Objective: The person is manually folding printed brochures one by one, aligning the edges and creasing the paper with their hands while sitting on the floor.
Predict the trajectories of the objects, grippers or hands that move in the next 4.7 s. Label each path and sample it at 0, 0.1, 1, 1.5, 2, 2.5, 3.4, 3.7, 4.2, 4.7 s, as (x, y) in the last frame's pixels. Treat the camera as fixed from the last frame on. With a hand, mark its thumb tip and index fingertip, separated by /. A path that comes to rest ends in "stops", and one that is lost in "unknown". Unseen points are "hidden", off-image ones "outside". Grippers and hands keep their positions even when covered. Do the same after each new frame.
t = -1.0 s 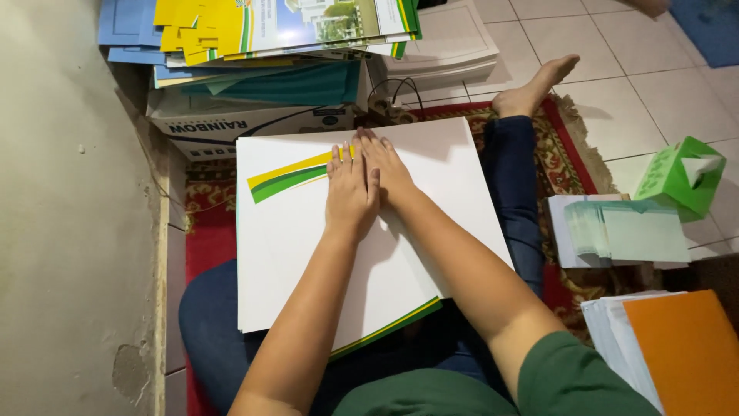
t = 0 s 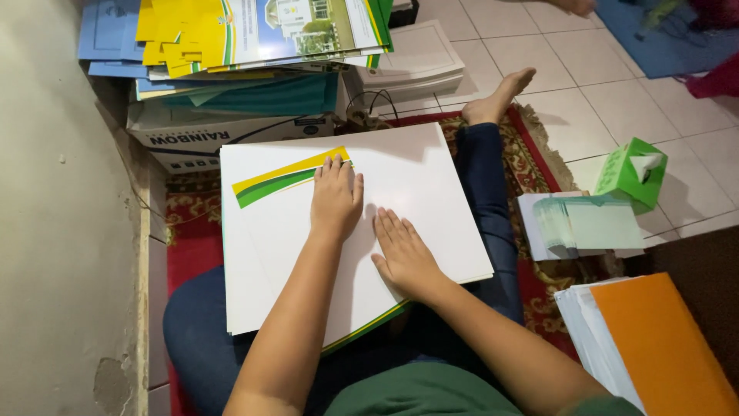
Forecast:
right hand: (374, 255)/(376, 220) (365, 236)/(367, 204) (365, 236)/(368, 204) (344, 195)/(344, 163) (349, 206)/(348, 172) (371, 247)/(372, 215) (365, 234)/(361, 201) (350, 202)/(342, 169) (341, 178)/(331, 148) (344, 193)/(340, 162)

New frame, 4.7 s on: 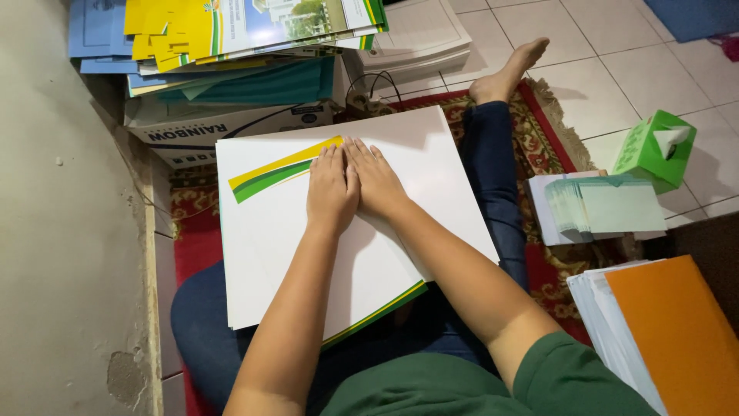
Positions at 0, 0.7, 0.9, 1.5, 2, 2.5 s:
right hand: (345, 180)/(340, 148) (370, 248)/(376, 211) (369, 245)/(374, 208) (345, 190)/(342, 152) (341, 162)/(332, 130) (356, 223)/(364, 188)

